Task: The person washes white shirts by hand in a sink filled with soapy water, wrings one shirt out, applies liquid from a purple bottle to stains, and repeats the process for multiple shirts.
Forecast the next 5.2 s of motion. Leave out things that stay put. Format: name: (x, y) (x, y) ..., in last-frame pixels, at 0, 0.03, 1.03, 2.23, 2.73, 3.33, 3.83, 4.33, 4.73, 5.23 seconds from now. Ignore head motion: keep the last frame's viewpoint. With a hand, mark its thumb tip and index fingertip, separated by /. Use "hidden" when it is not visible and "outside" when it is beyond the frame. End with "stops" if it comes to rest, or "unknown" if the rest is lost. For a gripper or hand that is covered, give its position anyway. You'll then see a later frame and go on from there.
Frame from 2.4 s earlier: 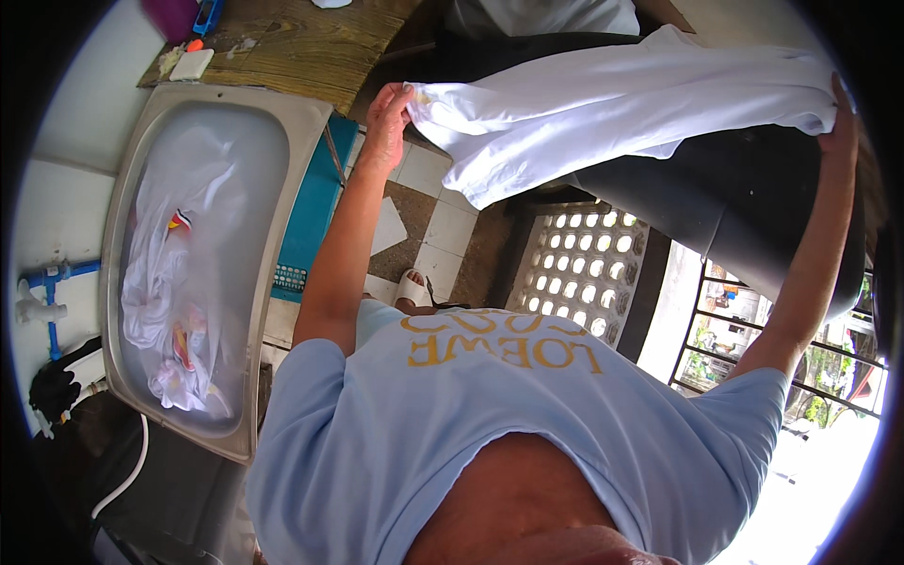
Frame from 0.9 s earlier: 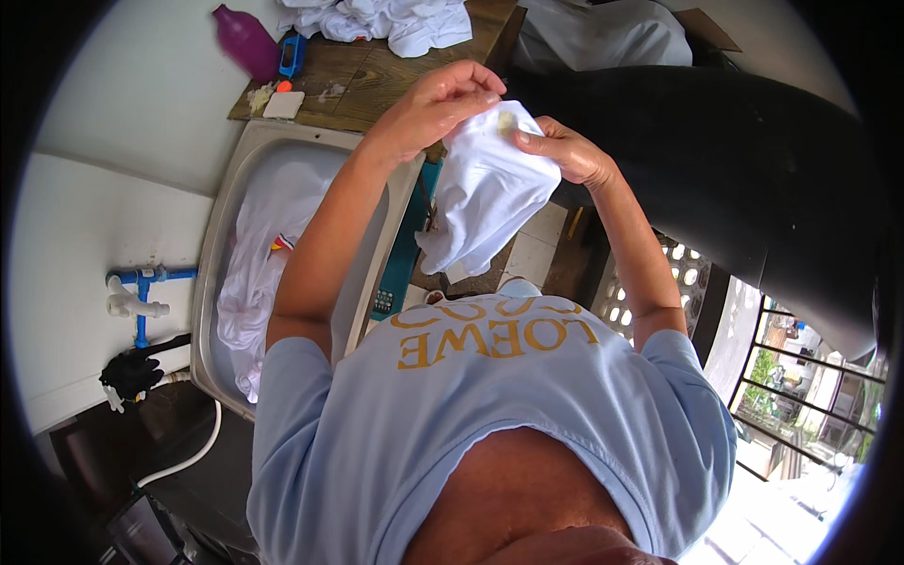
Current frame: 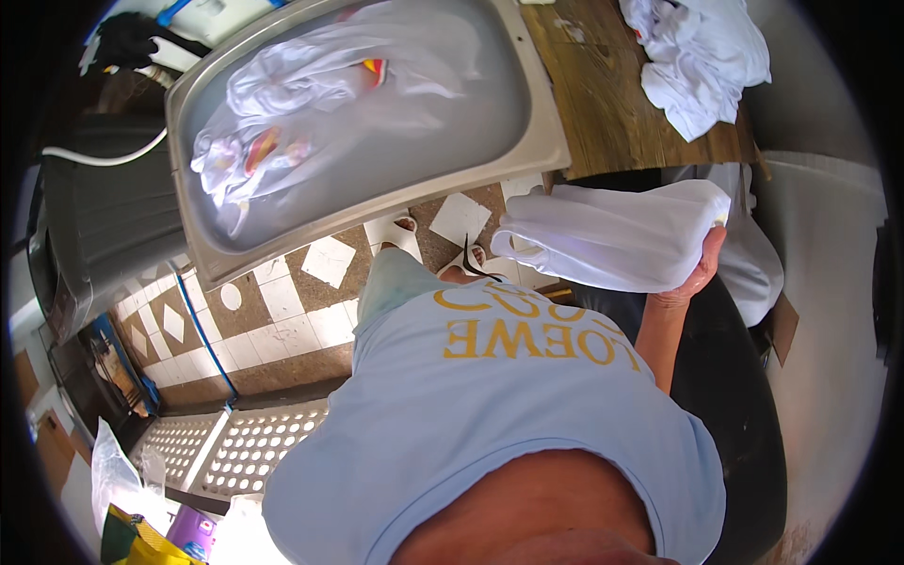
white shirt with yellow stain: (619, 236) (618, 232) (572, 219) (562, 211) (601, 229) (657, 244) (652, 215) (653, 190) (620, 167) (654, 174)
left hand: (354, 283)/(357, 288) (356, 276)/(359, 281) (387, 215)/(391, 221) (344, 294)/(343, 300) (508, 190)/(527, 131) (677, 168)/(667, 175) (707, 150)/(700, 149) (698, 109)/(697, 117) (660, 45)/(665, 51) (700, 35)/(701, 36)
right hand: (722, 234)/(692, 195) (721, 229)/(689, 191) (701, 210)/(662, 172) (682, 190)/(635, 156) (712, 188)/(654, 160) (747, 236)/(709, 200) (696, 223)/(692, 203) (682, 216)/(684, 205) (642, 199)/(635, 186) (716, 188)/(712, 192)

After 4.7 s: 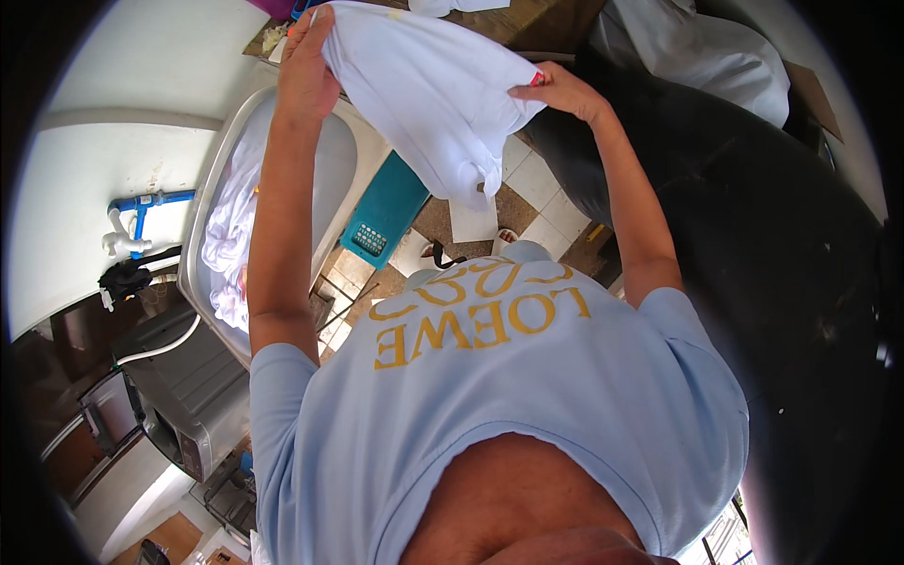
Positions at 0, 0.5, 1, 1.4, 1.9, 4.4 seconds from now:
white shirt with yellow stain: (438, 99) (445, 79) (525, 187) (474, 184) (529, 154) (180, 217)
left hand: (321, 15)/(336, 8) outside (460, 214)/(469, 208) (415, 86)/(427, 98) (449, 193)/(451, 183) unknown
right hand: (511, 97)/(504, 89) (545, 19)/(555, 24) (570, 205)/(573, 196) (593, 189)/(592, 182) (557, 236)/(562, 231) (290, 109)/(282, 83)

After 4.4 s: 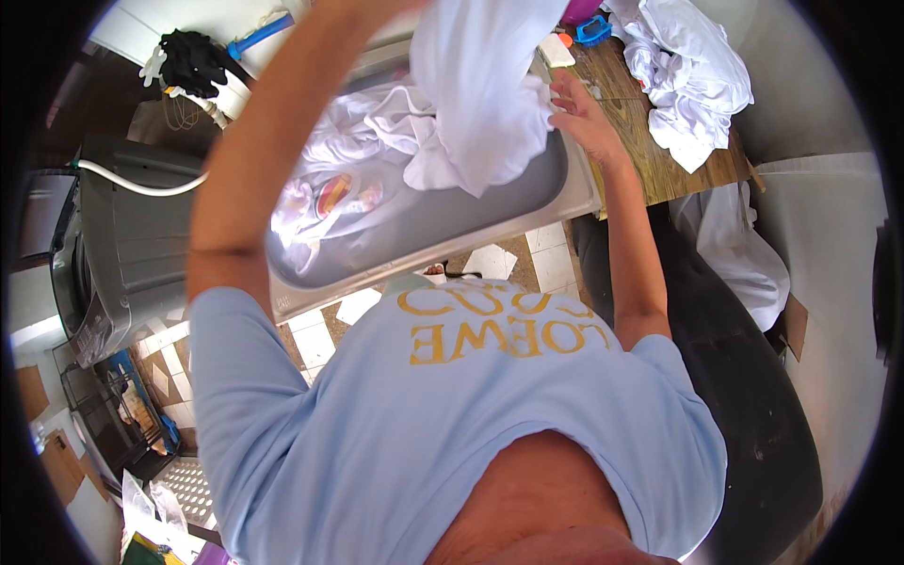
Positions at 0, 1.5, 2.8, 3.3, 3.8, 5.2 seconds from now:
white shirt with yellow stain: (480, 92) (422, 130) (425, 129) (424, 130) (418, 135) (416, 137)
purple bottle: (581, 8) (581, 8) outside (509, 6) (438, 84) (429, 86)
right hand: (550, 105)/(551, 74) (464, 112)/(458, 106) outside (512, 41)/outside (474, 92)/(432, 53) (469, 87)/(419, 54)

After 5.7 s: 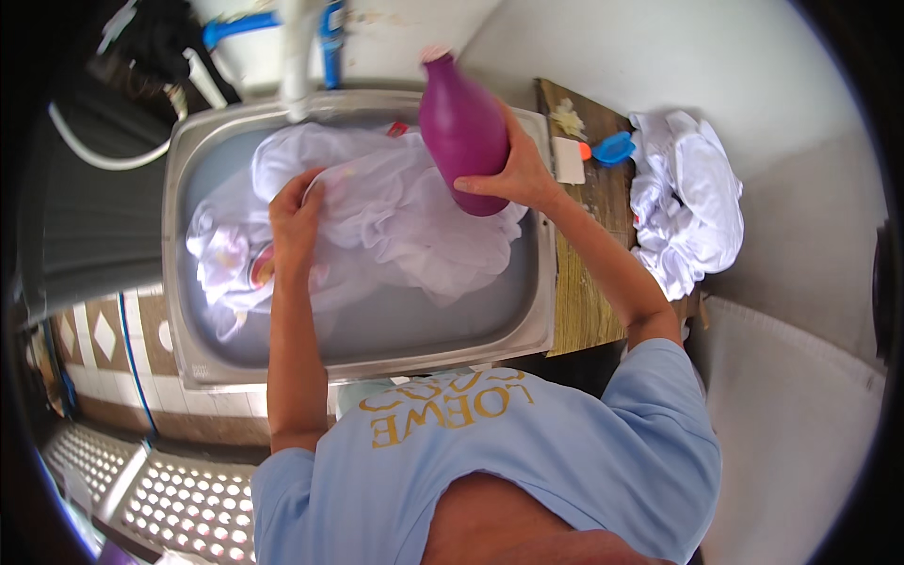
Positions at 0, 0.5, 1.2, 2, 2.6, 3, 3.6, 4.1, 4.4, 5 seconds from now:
white shirt with yellow stain: (395, 205) (408, 210) (385, 213) (374, 213) (394, 213) (385, 214) (397, 200) stops
purple bottle: (463, 134) (645, 90) (642, 108) stops
white shirt with black print: (706, 184) (706, 184) (706, 184) (706, 184) (706, 184) (691, 199) (719, 223) (699, 205) (740, 228) (766, 267)
left hand: (322, 185)/(326, 172) (320, 194)/(324, 180) (310, 197)/(321, 181) (286, 198)/(291, 180) (442, 228)/(451, 213) (429, 210)/(439, 200) (680, 184)/(671, 163) (682, 208)/(669, 151) (692, 201)/(684, 160) (679, 199)/(672, 162)
right hand: (461, 181)/(483, 97) (624, 89)/(665, 87) (484, 228)/(506, 178) (407, 255)/(407, 220) (641, 189)/(642, 180) (716, 168)/(718, 170) (681, 248)/(685, 248) (742, 196)/(742, 191) (780, 228)/(782, 217) (858, 290)/(860, 277)

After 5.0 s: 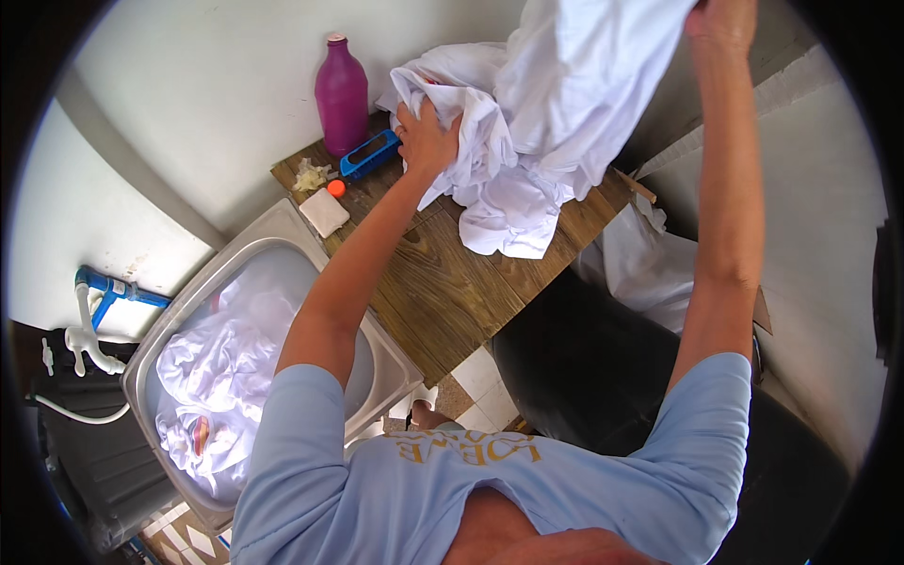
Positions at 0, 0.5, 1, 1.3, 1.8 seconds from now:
white shirt with black print: (593, 78) (655, 172) (662, 348) (614, 406) (539, 451)
left hand: (465, 120)/(430, 98) (452, 138)/(424, 109) (595, 320)/(609, 295) (583, 425)/(581, 405) (541, 423)/(561, 396)

